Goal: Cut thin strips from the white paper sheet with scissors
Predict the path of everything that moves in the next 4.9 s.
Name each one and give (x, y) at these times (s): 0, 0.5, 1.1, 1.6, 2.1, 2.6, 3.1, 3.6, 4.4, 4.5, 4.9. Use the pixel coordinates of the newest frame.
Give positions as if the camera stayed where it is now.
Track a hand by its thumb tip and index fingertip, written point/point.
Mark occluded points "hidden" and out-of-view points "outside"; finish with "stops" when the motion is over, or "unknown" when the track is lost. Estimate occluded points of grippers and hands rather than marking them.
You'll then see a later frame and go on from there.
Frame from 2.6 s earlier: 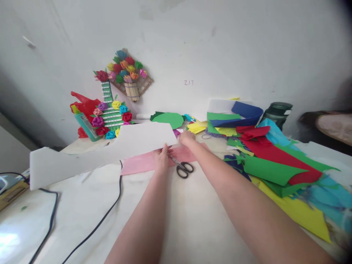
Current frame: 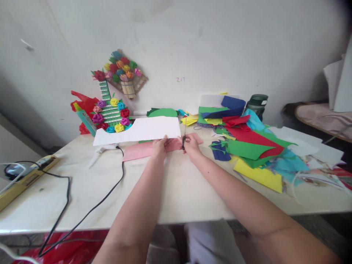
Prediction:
white paper sheet: (140, 131) (142, 131) (125, 136) (125, 135) (128, 137) stops
black-handled scissors: (183, 139) (184, 136) (174, 140) (172, 143) stops
left hand: (168, 136)/(168, 135) (172, 137)/(174, 139) (160, 135)/(160, 135) (158, 133)/(157, 132) (157, 134)/(156, 132) stops
right hand: (178, 136)/(183, 137) (179, 136)/(184, 133) (170, 136)/(172, 138) (167, 139)/(169, 145) (166, 140)/(168, 146) (165, 141)/(168, 145) (164, 142)/(167, 144) stops

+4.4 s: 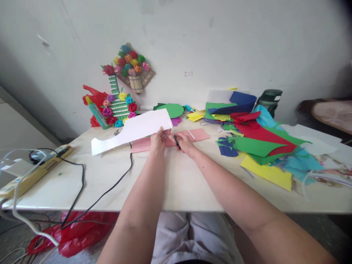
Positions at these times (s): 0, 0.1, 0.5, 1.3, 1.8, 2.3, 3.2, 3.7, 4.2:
right hand: (170, 137)/(171, 138) (169, 137)/(171, 138) (170, 137)/(171, 138) (169, 137)/(171, 139) (169, 137)/(171, 138) (169, 137)/(171, 139) (169, 137)/(173, 136) (172, 134)/(176, 134) (172, 135)/(177, 130)

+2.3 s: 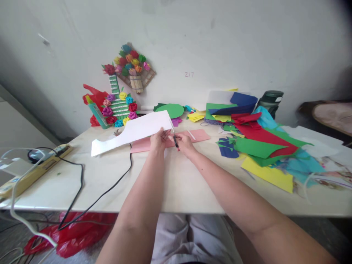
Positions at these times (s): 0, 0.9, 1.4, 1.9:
right hand: (169, 137)/(171, 139) (169, 137)/(173, 136) (172, 135)/(176, 134) (172, 136)/(177, 131)

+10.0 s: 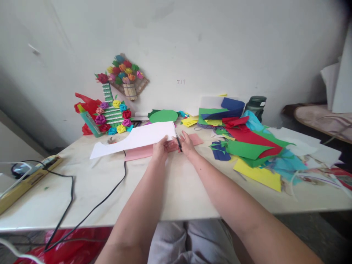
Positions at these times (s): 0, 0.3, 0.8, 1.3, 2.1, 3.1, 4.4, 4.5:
white paper sheet: (140, 138) (140, 137) (140, 138) (140, 139) (123, 124) (164, 119) (174, 111) (172, 114)
black-handled scissors: hidden (177, 139) (177, 139) (176, 139) (172, 144) (192, 137) (186, 135) (184, 137)
left hand: (168, 137)/(168, 135) (167, 137)/(167, 135) (166, 136)/(166, 135) (165, 136)/(165, 135) (160, 131)/(158, 132) (169, 138)/(168, 135) (167, 134)/(167, 136) (164, 134)/(164, 135)

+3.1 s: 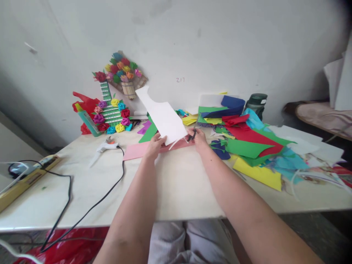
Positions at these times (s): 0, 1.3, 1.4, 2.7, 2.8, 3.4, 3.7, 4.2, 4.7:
white paper sheet: (162, 117) (172, 110) (170, 113) (165, 112) (165, 112) (174, 113) stops
black-handled scissors: (191, 136) (184, 134) (183, 136) (188, 143) (188, 144) (183, 146) stops
left hand: (168, 137)/(167, 134) (166, 133)/(165, 135) (163, 132)/(162, 134) (154, 134)/(152, 134) (154, 134)/(152, 134) (158, 135)/(157, 134) stops
right hand: (187, 129)/(191, 130) (177, 135)/(182, 133) (175, 135)/(180, 134) (186, 145)/(187, 150) (185, 147)/(186, 150) (180, 151)/(184, 152) stops

